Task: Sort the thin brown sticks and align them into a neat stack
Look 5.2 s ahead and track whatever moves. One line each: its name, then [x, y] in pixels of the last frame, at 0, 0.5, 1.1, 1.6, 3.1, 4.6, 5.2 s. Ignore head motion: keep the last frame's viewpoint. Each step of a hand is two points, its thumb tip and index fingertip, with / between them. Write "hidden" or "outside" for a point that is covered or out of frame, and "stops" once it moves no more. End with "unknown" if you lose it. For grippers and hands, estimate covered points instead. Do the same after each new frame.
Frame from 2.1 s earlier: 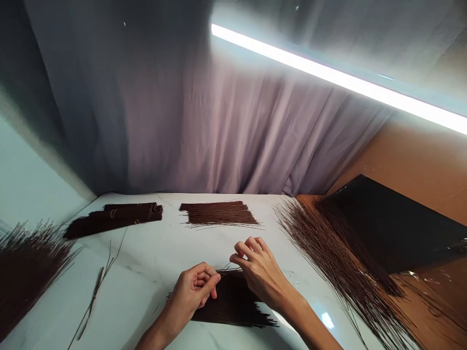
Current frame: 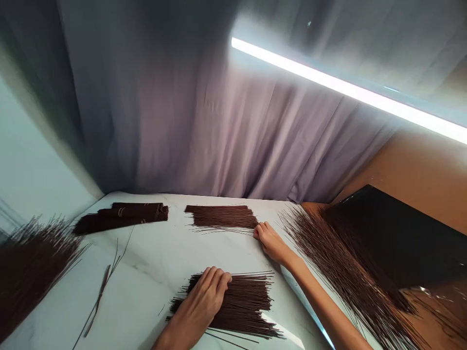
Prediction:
thin brown stick: hidden hidden hidden [231, 269] [217, 255] [226, 272] [226, 272]
thin brown stick: hidden [241, 236] [242, 235] [240, 235] [214, 258] [219, 262] [215, 261]
left hand: [222, 285]/[235, 282] [223, 288]/[232, 300] [224, 283]/[232, 295] [224, 275]/[230, 277] [219, 255]/[219, 269] [229, 272]/[221, 297] [228, 270]/[226, 289]
right hand: [257, 236]/[256, 235] [276, 238]/[273, 242] [278, 245]/[270, 245] [272, 238]/[268, 239] [246, 281]/[241, 284] [250, 282]/[242, 292] [252, 301]/[245, 312]

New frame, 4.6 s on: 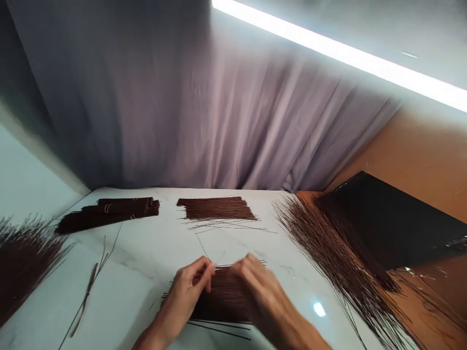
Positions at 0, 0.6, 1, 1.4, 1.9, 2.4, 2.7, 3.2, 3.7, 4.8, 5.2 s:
thin brown stick: [215, 265] [214, 266] [218, 272] [213, 284] [214, 276] [218, 267] [219, 271] [212, 261] [209, 265] hidden hidden
thin brown stick: [207, 257] [203, 256] [201, 263] [203, 267] [217, 268] [231, 264] [229, 269] [215, 262] [213, 264] hidden hidden
left hand: [217, 266]/[210, 291] [215, 264]/[214, 283] [220, 269]/[215, 288] [223, 282]/[218, 298] [219, 274]/[214, 288] [218, 273]/[211, 288] [219, 277]/[214, 291] [216, 261]/[217, 271] [206, 257]/[209, 268] [222, 314]/[224, 321] [222, 295]/[227, 303]
right hand: [239, 275]/[231, 285] [241, 293]/[234, 305] [242, 286]/[239, 300] [242, 266]/[234, 266] [234, 257]/[229, 263] [260, 252]/[259, 259] [251, 249]/[249, 260] [213, 301]/[207, 292] [215, 300]/[215, 315] [255, 228]/[254, 228] [259, 226]/[256, 230]

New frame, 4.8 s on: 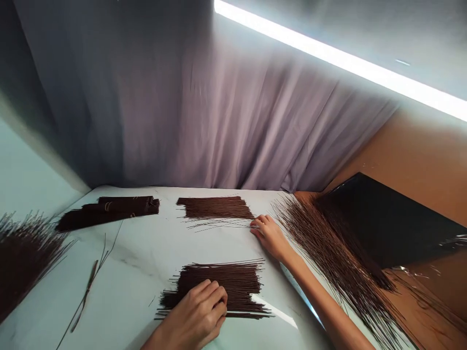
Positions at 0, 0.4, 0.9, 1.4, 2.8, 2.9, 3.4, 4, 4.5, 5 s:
thin brown stick: hidden hidden [212, 255] [209, 252] [219, 265] [214, 267] [214, 264] [213, 271] [218, 289] [224, 287]
thin brown stick: hidden [227, 225] [215, 254] [211, 253] [210, 256] [207, 256] [207, 257] [205, 261] [212, 265] [210, 271]
left hand: [222, 310]/[224, 317] [221, 291]/[227, 298] [210, 254]/[214, 267] [214, 253]/[216, 269] [223, 267]/[220, 293] [219, 264]/[217, 289] [219, 267]/[211, 293] [215, 272]/[208, 299] [217, 273]/[221, 307] [225, 283]/[220, 299]
right hand: [255, 227]/[254, 227] [258, 225]/[255, 229] [245, 279]/[239, 276] [243, 284]/[232, 273] [243, 286]/[235, 295] [239, 301]/[231, 314] [238, 300]/[228, 308] [241, 300]/[230, 304] [246, 299]/[242, 307] [248, 282]/[247, 291]

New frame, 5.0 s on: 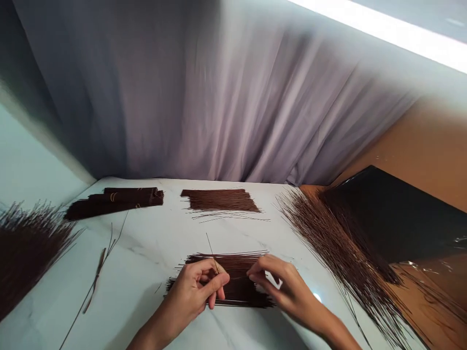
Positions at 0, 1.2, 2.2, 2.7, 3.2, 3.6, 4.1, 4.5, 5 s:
thin brown stick: [228, 276] [218, 254] [347, 241] hidden hidden hidden hidden hidden hidden
thin brown stick: [215, 261] [221, 255] [347, 241] hidden hidden hidden hidden hidden hidden
thin brown stick: hidden hidden hidden hidden hidden [234, 217] [214, 242] [208, 243] [207, 243]
left hand: [229, 273]/[224, 287] [222, 259]/[215, 269] [223, 305]/[225, 299] [217, 266]/[221, 274] [215, 261]/[218, 267] [213, 251]/[221, 261] [213, 242]/[216, 252] [212, 241]/[213, 255] [211, 241]/[213, 254]
right hand: [252, 272]/[251, 281] [248, 240]/[243, 232] [346, 240]/[345, 243] [324, 232]/[322, 226] [249, 215]/[249, 219] [264, 218]/[260, 221] [246, 253]/[241, 258] [242, 257]/[236, 261] [242, 261]/[233, 262]

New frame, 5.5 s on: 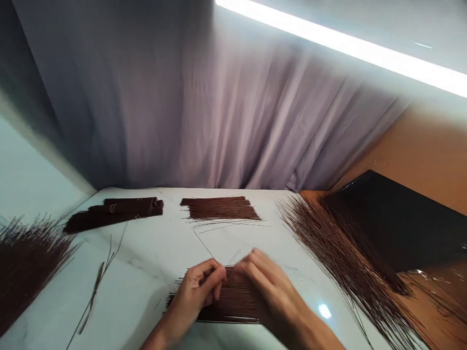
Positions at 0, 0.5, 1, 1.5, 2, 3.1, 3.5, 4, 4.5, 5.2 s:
thin brown stick: [221, 268] [216, 257] [210, 255] [217, 262] [227, 280] [217, 265] [222, 268] [220, 266] hidden hidden
thin brown stick: [210, 254] [206, 254] [201, 252] [202, 257] [207, 269] [225, 269] [235, 269] [225, 264] hidden hidden
left hand: [227, 268]/[223, 288] [216, 262]/[213, 279] [215, 259]/[212, 278] [215, 264]/[218, 276] [221, 278]/[220, 291] [215, 269]/[212, 282] [218, 273]/[215, 286] [222, 272]/[223, 274] [217, 287]/[222, 296] [220, 282]/[229, 281]
right hand: [244, 276]/[235, 285] [236, 272]/[230, 281] [228, 278]/[224, 287] [238, 271]/[237, 282] [254, 261]/[254, 274] [250, 252]/[243, 239] [264, 247]/[261, 254] [216, 301]/[213, 313] [330, 251]/[335, 237] [246, 232]/[247, 228]

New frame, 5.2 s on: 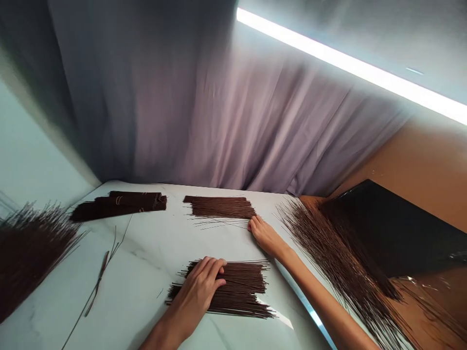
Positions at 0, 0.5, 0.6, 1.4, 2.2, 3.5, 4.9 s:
thin brown stick: hidden hidden hidden [233, 259] [222, 261] [230, 280] [217, 270]
thin brown stick: hidden hidden [237, 231] hidden [214, 258] [215, 265] [206, 263]
left hand: [221, 275]/[230, 274] [220, 270]/[230, 273] [219, 268]/[230, 269] [223, 265]/[231, 269] [222, 258]/[221, 274] [228, 277]/[223, 298] [220, 265]/[218, 279]
right hand: [246, 230]/[247, 227] [254, 233]/[254, 238] [264, 238]/[264, 244] [276, 278]/[273, 275] [244, 291]/[240, 293] [243, 254]/[241, 262] [238, 255]/[226, 247]

